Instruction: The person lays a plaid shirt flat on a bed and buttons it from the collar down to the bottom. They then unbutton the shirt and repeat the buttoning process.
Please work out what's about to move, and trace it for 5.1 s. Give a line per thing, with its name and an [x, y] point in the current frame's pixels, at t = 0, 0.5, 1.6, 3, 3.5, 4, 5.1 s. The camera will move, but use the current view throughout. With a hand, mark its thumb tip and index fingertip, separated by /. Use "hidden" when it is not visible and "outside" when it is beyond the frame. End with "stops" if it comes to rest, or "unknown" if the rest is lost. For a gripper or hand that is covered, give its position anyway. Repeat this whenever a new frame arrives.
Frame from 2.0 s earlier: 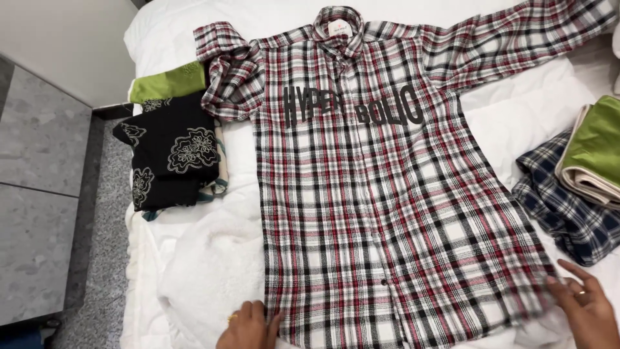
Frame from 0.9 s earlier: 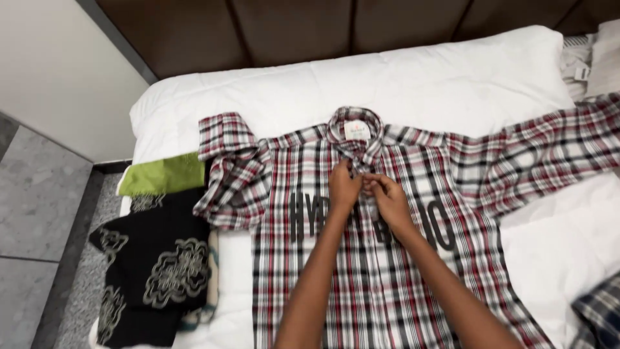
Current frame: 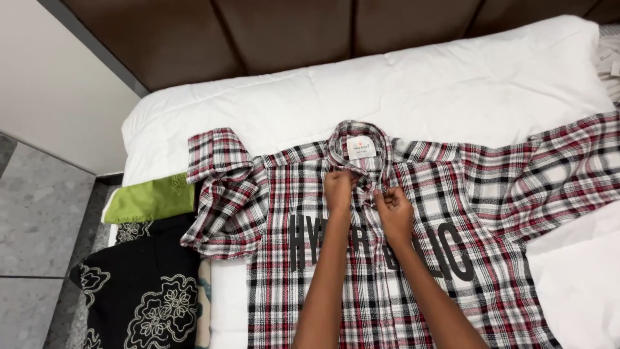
red, black and white plaid shirt: [386, 305] [382, 313] [394, 336] outside outside outside [384, 336]
left hand: [346, 169]/[349, 171] [358, 185]/[361, 179] [376, 303]/[362, 270] outside outside unknown
right hand: [375, 191]/[380, 198] [376, 193]/[377, 192] [375, 305]/[376, 264] outside outside outside [365, 224]/[373, 218]

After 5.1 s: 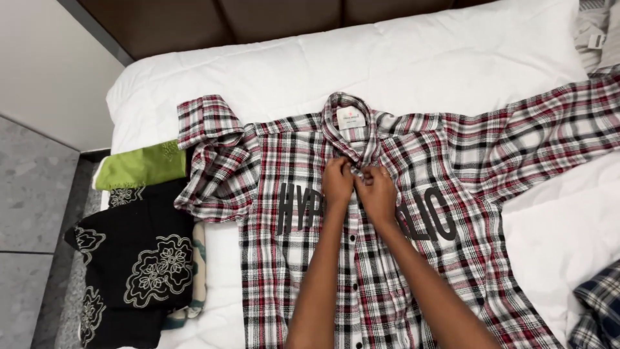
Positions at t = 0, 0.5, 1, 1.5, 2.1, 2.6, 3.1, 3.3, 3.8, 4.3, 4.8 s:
red, black and white plaid shirt: [373, 276] [373, 269] [373, 269] [373, 269] [373, 271] [374, 272] [372, 271] [372, 271] [375, 270] [372, 260] [377, 263]
left hand: [346, 164]/[347, 158] [346, 162]/[346, 158] [350, 165]/[350, 164] [354, 167]/[352, 163] [353, 168]/[350, 167] [350, 168]/[350, 164] [349, 166]/[351, 165] [351, 170]/[350, 163] [329, 218]/[315, 193] [325, 263]/[305, 243] [361, 303]/[342, 271]
right hand: [356, 177]/[364, 171] [352, 173]/[362, 163] [366, 171]/[371, 170] [360, 166]/[364, 168] [359, 170]/[362, 168] [362, 169]/[360, 166] [356, 169]/[358, 168] [356, 173]/[361, 165] [382, 214]/[388, 186] [387, 246]/[396, 219] [380, 299]/[387, 270]

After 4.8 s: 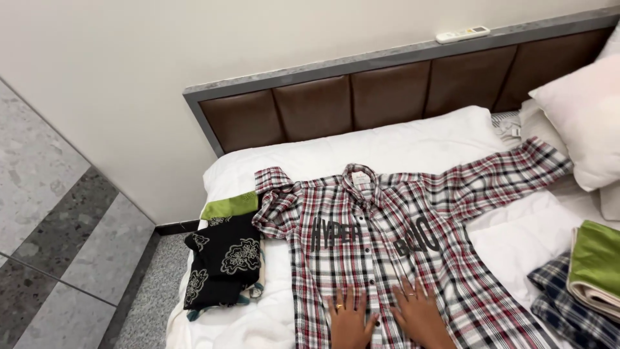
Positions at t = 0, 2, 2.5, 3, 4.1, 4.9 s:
red, black and white plaid shirt: [387, 276] [395, 300] [392, 301] [388, 302] [395, 307] [392, 302]
left hand: [377, 306]/[361, 282] outside unknown

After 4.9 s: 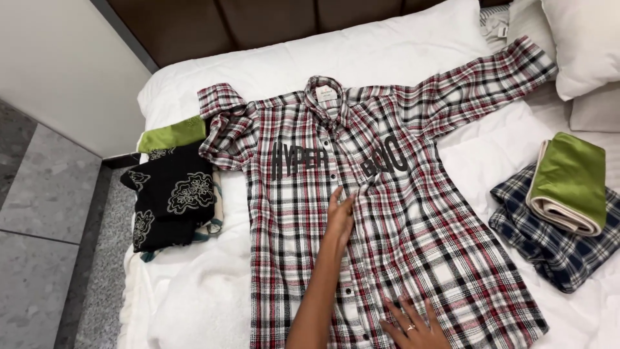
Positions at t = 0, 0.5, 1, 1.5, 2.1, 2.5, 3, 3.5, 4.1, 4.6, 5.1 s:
red, black and white plaid shirt: [351, 211] [346, 212] [345, 208] [347, 212] [347, 209] [347, 211] [347, 214] [346, 214] [348, 213] [341, 206] [344, 199]
left hand: [355, 197]/[343, 185] [355, 188]/[337, 179] [339, 171]/[339, 150] [337, 201]/[337, 183] [333, 213]/[332, 201] [334, 206]/[333, 205] [341, 187]/[333, 167] [337, 175]/[333, 175] [299, 181]/[288, 164] [304, 127]/[296, 122] [299, 98]/[300, 99]

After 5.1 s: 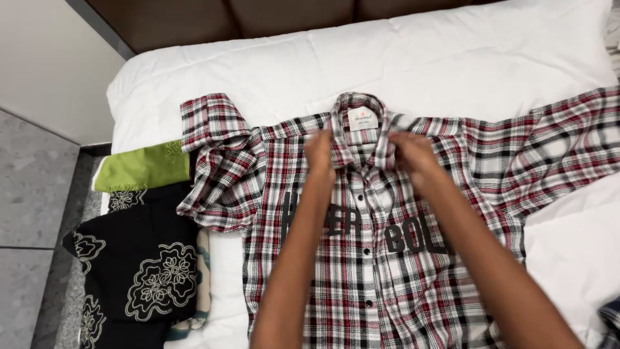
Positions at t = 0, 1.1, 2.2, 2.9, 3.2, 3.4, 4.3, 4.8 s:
red, black and white plaid shirt: [386, 289] [385, 302] [395, 320] [393, 321] [391, 319] [390, 316] [388, 315] [391, 328]
left hand: [333, 134]/[333, 134] [301, 234]/[325, 213] [284, 271]/[284, 247] [305, 290]/[309, 276] [367, 317]/[375, 289] [357, 304]/[356, 273] [274, 274]/[275, 256] [268, 265]/[268, 253]
right hand: [396, 132]/[392, 137] [420, 256]/[396, 234] [448, 278]/[435, 254] [490, 279]/[484, 267] [391, 308]/[383, 279] [393, 304]/[384, 276] [468, 270]/[475, 256] [497, 258]/[501, 255]

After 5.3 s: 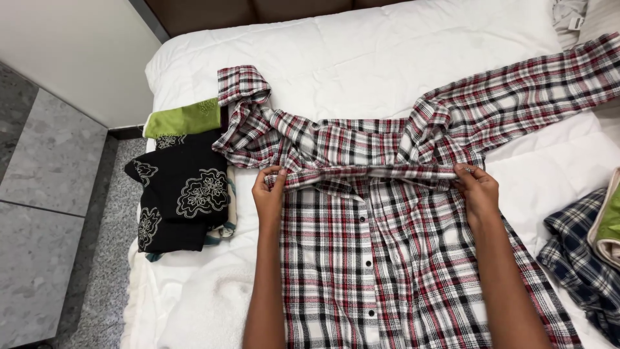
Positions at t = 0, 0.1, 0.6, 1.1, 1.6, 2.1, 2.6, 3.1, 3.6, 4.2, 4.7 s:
red, black and white plaid shirt: [381, 227] [381, 227] [380, 226] [377, 225] [379, 221] [380, 200] [375, 198] [375, 202] [373, 200] [378, 204] [377, 205]
left hand: [285, 173]/[283, 171] [284, 173]/[278, 170] [295, 172]/[280, 162] [328, 170]/[344, 161] [284, 152]/[286, 145] [308, 69]/[303, 90] [345, 118]/[343, 107] [351, 102]/[350, 101] [363, 104]/[359, 102] [356, 112]/[355, 107] [358, 112]/[357, 109]
right hand: [456, 167]/[455, 165] [454, 168]/[456, 166] [445, 171]/[451, 167] [421, 171]/[419, 163] [454, 144]/[461, 137] [429, 56]/[427, 62] [376, 118]/[375, 112] [358, 99]/[366, 102] [373, 99]/[376, 105] [363, 112]/[368, 114] [365, 111]/[369, 112]

